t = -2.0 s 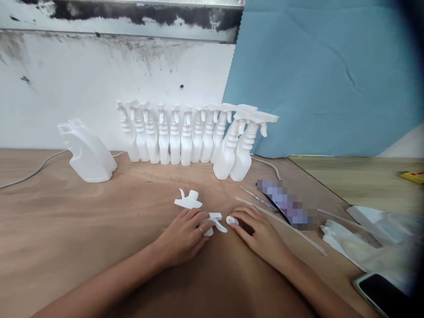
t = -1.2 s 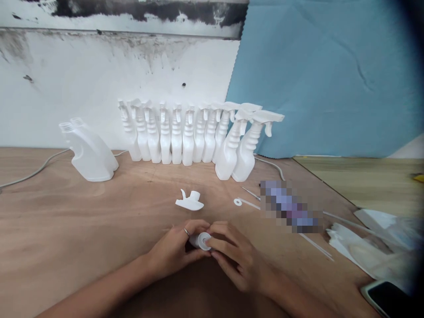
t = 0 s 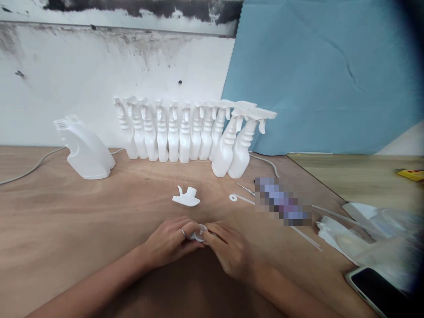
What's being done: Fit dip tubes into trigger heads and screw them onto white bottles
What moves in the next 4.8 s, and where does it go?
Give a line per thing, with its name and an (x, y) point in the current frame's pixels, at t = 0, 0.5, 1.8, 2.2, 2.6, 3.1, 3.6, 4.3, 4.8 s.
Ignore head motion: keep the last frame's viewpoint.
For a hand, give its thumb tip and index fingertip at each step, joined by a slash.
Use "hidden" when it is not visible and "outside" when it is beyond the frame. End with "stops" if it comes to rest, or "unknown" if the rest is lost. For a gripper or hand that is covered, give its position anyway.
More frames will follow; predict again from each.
white trigger spray head: (198, 234) (204, 234) (205, 236) (205, 235) (203, 235) (199, 235) (201, 225) (254, 200) (249, 202)
translucent dip tube: (291, 227) (291, 227) (279, 191) (273, 169) (221, 177) (223, 180) (190, 180) (211, 181) (197, 194)
left hand: (203, 245)/(202, 234) (202, 241)/(202, 233) (202, 246)/(206, 229) (204, 248)/(206, 233) (204, 248)/(208, 229) (205, 247)/(206, 234) (201, 237)/(200, 225) (102, 171)/(67, 167) (107, 170)/(69, 161)
right hand: (211, 239)/(197, 237) (246, 206)/(237, 203) (270, 192)/(266, 175) (243, 196)/(237, 203) (209, 212)/(209, 228) (202, 227)/(208, 238) (204, 235)/(203, 211) (257, 204)/(257, 198) (257, 201)/(254, 198)

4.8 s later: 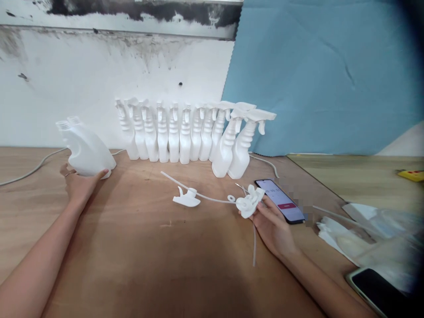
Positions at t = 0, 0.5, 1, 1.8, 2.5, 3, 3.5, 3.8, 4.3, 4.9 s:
white trigger spray head: (250, 202) (267, 198) (281, 198) (244, 214) (244, 214) (246, 217) (246, 214) (245, 214) (250, 215) (266, 218)
white plastic bottle: (87, 155) (115, 168) (155, 187) (184, 215) (183, 217) (185, 219) (185, 218) (185, 218) (185, 220) (195, 227)
translucent dip tube: (197, 194) (220, 197) (230, 201) hidden hidden hidden hidden hidden hidden hidden
right hand: (258, 201)/(255, 199) (276, 195)/(271, 194) (288, 195)/(289, 200) (238, 222)/(240, 209) (233, 220)/(238, 210) (234, 219)/(240, 210) (235, 220)/(241, 205) (234, 218)/(239, 203) (238, 218)/(239, 206) (244, 228)/(237, 206)

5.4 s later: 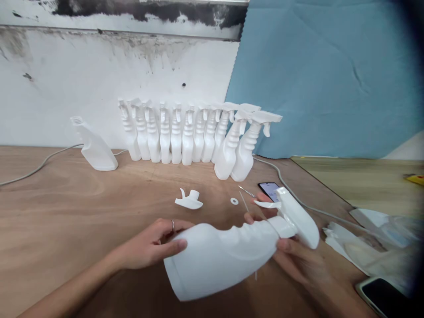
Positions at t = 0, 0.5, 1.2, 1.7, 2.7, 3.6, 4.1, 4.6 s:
white trigger spray head: (294, 219) (219, 101) (225, 113) stops
white trigger spray head: (189, 201) (189, 201) (189, 201) (194, 205) (202, 232) (208, 237) (206, 236) (202, 233)
white plastic bottle: (215, 256) (204, 156) (215, 154) (213, 158) stops
translucent dip tube: (246, 208) (246, 208) (246, 208) (246, 208) (246, 208) (246, 208) (256, 242) (222, 249)
small white ring gasket: (234, 201) (234, 201) (234, 201) (231, 207) (217, 217) (210, 234) hidden hidden
left hand: (187, 244)/(199, 227) (196, 177)/(189, 171) (217, 172)/(209, 165) (197, 203)/(194, 197) (200, 238)/(204, 224) (206, 244)/(208, 235) (201, 241)/(205, 230) (199, 240)/(202, 229)
right hand: (279, 231)/(254, 200) (232, 222)/(227, 203) (234, 226)/(226, 211) (232, 225)/(225, 209) (230, 241)/(216, 221) (218, 239)/(204, 236) (262, 216)/(240, 210) (246, 229)/(230, 227)

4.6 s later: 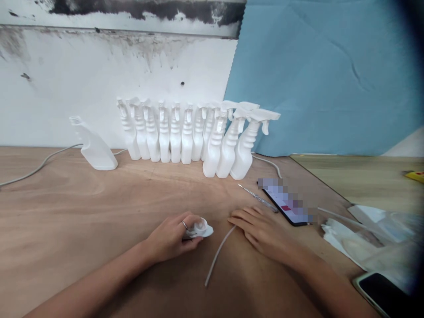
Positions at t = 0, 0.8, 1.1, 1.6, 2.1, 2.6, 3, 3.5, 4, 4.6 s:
white trigger spray head: (199, 230) (200, 228) (200, 228) (201, 229) (198, 230) (200, 232) (193, 254) (203, 262) (263, 190) (303, 188)
white plastic bottle: (97, 149) (97, 149) (97, 149) (97, 149) (97, 149) (97, 149) (97, 149) (117, 157) (137, 165) (167, 194)
translucent dip tube: (221, 246) (280, 191) (265, 191) (242, 178) (192, 200) (238, 180) (199, 204) (189, 206) (211, 193) (243, 189)
left hand: (198, 237)/(201, 226) (199, 237)/(206, 223) (200, 237)/(206, 221) (200, 237)/(205, 221) (201, 237)/(205, 226) (192, 223)/(195, 210) (122, 164)/(99, 156) unknown
right hand: (245, 225)/(228, 224) (214, 214)/(215, 219) (211, 211)/(209, 215) (205, 216)/(207, 223) (202, 219)/(210, 231) (206, 218)/(211, 229) (204, 237)/(210, 240) (211, 279)/(197, 248) (273, 191)/(258, 186) (304, 194)/(301, 186)

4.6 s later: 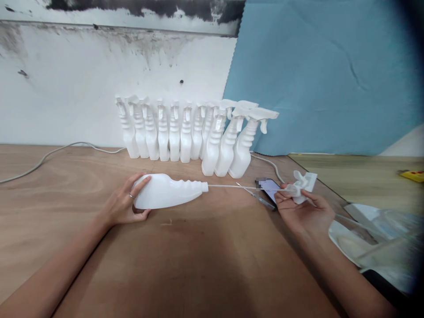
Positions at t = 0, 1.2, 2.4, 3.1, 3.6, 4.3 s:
white trigger spray head: (300, 186) (240, 210) (238, 210) (241, 212) (246, 206) (250, 206)
white plastic bottle: (166, 192) (180, 209) (180, 211) (183, 213) (185, 214) (188, 226)
left hand: (149, 205)/(151, 178) (161, 225)/(170, 194) (162, 229)/(171, 196) (169, 233)/(171, 191) (169, 235)/(171, 193) (169, 209)/(176, 204)
right hand: (301, 192)/(299, 184) (229, 209)/(229, 205) (226, 212)/(231, 202) (228, 214)/(231, 203) (233, 230)/(223, 201) (234, 218)/(230, 205)

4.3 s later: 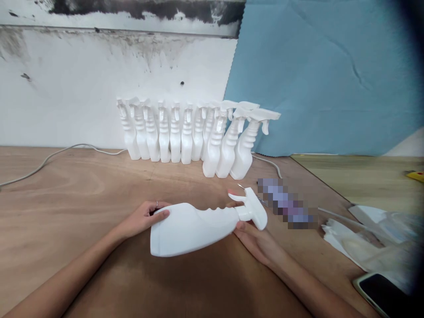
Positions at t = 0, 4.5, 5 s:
white trigger spray head: (252, 208) (212, 114) (212, 114)
left hand: (170, 211)/(177, 206) (230, 269)/(210, 263) (229, 258)/(211, 272)
right hand: (236, 220)/(231, 207) (198, 239)/(188, 266) (191, 234)/(184, 267)

